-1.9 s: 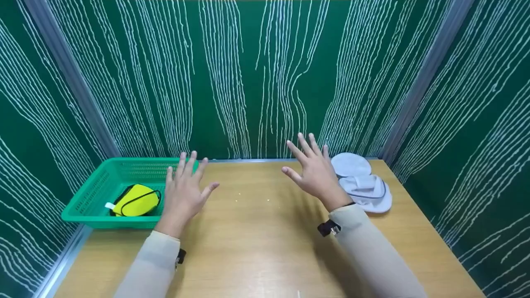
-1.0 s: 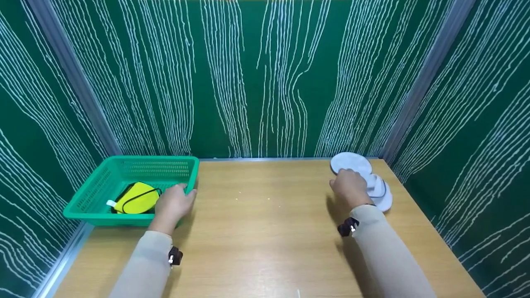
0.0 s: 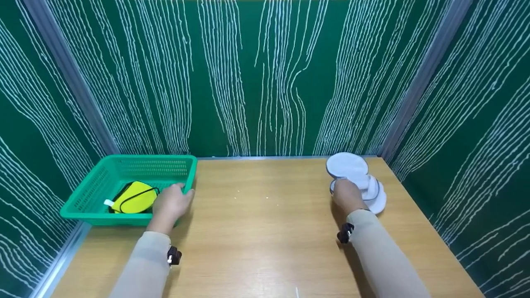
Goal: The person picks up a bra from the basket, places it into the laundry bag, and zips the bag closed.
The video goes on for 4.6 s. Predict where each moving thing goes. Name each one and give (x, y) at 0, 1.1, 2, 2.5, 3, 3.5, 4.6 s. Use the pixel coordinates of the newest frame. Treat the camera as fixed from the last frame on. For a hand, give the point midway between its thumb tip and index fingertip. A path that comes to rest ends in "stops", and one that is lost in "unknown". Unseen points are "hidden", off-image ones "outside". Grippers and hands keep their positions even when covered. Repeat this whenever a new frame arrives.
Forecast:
white mesh laundry bag: (361, 184) (329, 186) (303, 188) (297, 190) (286, 191) (278, 193) (264, 206)
left hand: (199, 185) (200, 186) (199, 185) (200, 185) (201, 184) (200, 185) (176, 184)
right hand: (347, 191) (315, 195) (291, 201) (283, 202) (274, 205) (266, 209) (266, 190)

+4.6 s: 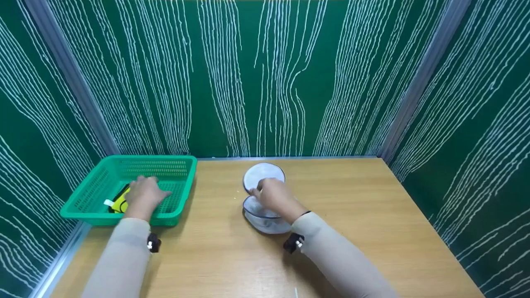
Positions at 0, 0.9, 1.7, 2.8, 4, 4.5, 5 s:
yellow bra with black straps: (124, 199) hidden (142, 195) (143, 189) (196, 155) (232, 162) (261, 184)
right hand: (265, 190) (300, 189) (300, 196) (294, 190) (290, 187) stops

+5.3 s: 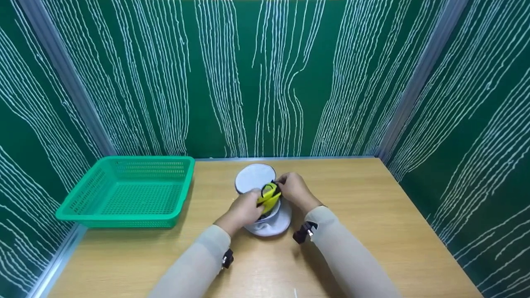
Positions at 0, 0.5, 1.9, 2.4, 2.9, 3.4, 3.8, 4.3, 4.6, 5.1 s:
white mesh laundry bag: (267, 209) (268, 209) (265, 208) (263, 200) (262, 206) (260, 204) stops
left hand: (275, 199) (275, 210) (253, 194) (252, 176) (252, 183) (249, 184) stops
right hand: (286, 183) (287, 178) (293, 176) (296, 173) (295, 173) (293, 168) (286, 170) (286, 169) (288, 166) (288, 164)

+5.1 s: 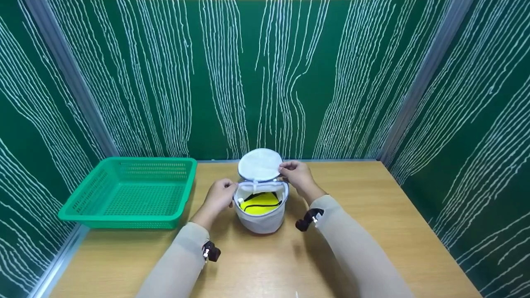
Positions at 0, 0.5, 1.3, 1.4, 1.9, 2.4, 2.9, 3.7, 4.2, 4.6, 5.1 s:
left hand: (247, 186) (247, 186) (248, 185) (248, 185) (247, 186) (247, 186) (246, 185) (250, 185) (261, 172) (266, 177) (264, 178)
right hand: (291, 167) (294, 161) (293, 159) (293, 159) (294, 165) (294, 173) (293, 179) (291, 179) (290, 181) (290, 181) (283, 172)

